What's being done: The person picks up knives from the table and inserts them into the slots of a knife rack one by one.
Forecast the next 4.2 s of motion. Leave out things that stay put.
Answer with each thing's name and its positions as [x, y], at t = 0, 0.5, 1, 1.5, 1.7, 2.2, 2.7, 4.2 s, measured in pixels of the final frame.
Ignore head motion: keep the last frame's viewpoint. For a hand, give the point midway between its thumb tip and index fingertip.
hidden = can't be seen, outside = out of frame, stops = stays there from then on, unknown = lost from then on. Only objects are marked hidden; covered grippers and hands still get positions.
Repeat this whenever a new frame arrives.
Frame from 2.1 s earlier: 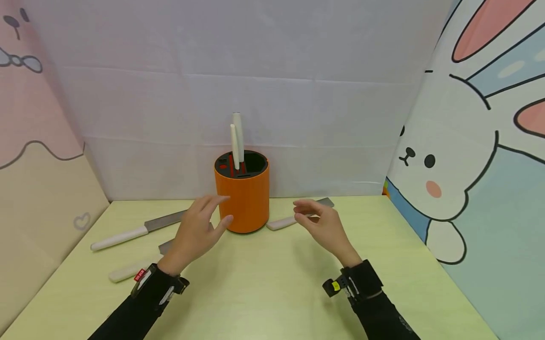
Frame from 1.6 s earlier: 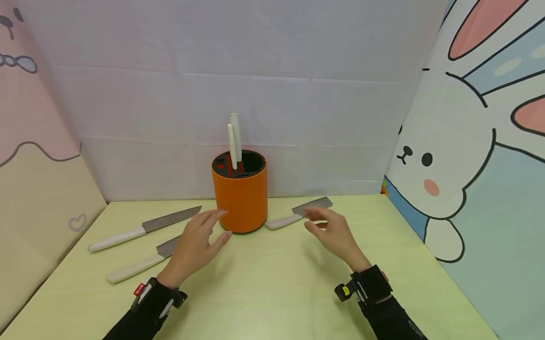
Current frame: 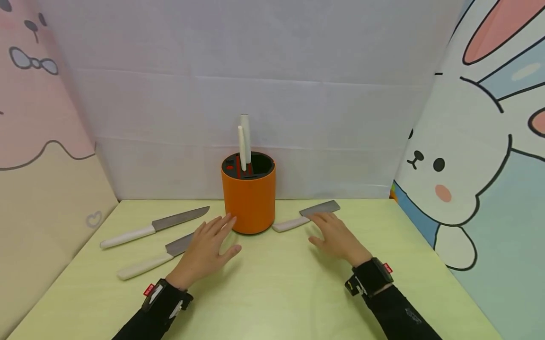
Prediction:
right hand: [307, 227] [297, 224] [290, 226] [290, 227] [290, 227] [289, 230] [292, 230] [292, 208]

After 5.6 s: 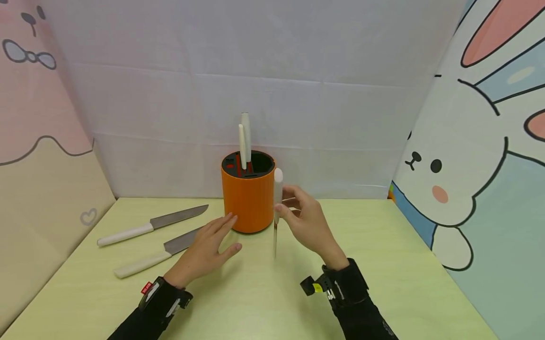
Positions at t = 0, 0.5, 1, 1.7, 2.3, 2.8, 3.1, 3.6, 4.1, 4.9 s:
knife with pinkish-white handle: [277, 215] [275, 218] [275, 218] [274, 218] [273, 216] [274, 215] [273, 214] [272, 213] [274, 209] [274, 169]
right hand: [274, 200] [273, 202] [276, 203] [274, 203] [273, 200] [272, 199] [274, 198] [273, 197] [278, 193] [298, 199]

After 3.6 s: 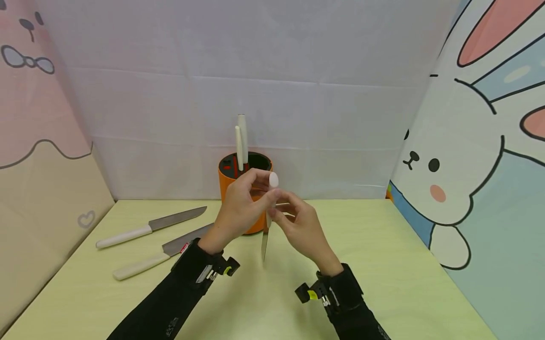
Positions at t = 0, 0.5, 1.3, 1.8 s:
knife with pinkish-white handle: [268, 219] [270, 215] [268, 176] [263, 138]
left hand: [276, 186] [275, 177] [272, 129] [267, 84]
right hand: [269, 203] [273, 199] [294, 204] [296, 205]

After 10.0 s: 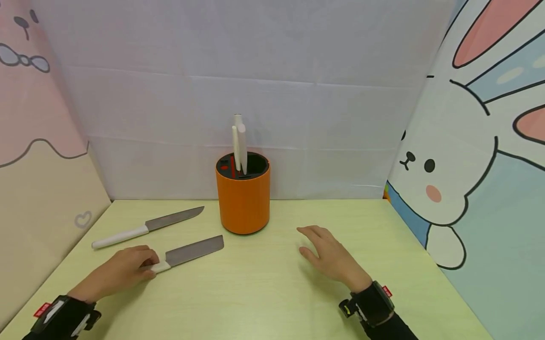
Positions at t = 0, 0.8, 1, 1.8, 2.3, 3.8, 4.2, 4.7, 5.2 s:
square-tipped cleaver with cream handle: [169, 261] [197, 263] [205, 263] [237, 261] [257, 260] [266, 264] stops
left hand: [156, 270] [182, 275] [190, 274] [223, 269] [243, 267] [252, 267] [243, 247] [231, 238] [225, 232]

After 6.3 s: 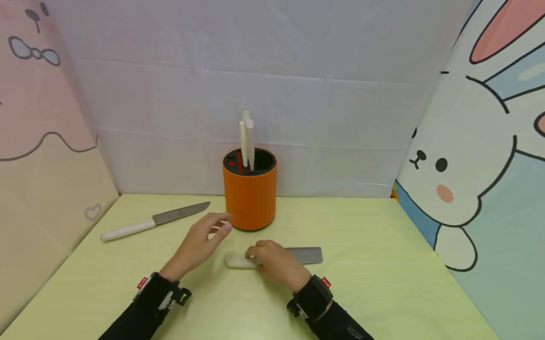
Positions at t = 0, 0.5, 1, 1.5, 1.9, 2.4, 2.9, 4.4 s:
square-tipped cleaver with cream handle: [275, 258] [276, 253] [281, 243] [282, 233] [277, 223] [280, 218] stops
left hand: [230, 222] [228, 220] [228, 220] [228, 220] [229, 220] [229, 221] [231, 222] [279, 180]
right hand: [251, 263] [254, 252] [261, 238] [266, 226] [269, 214] [277, 205] stops

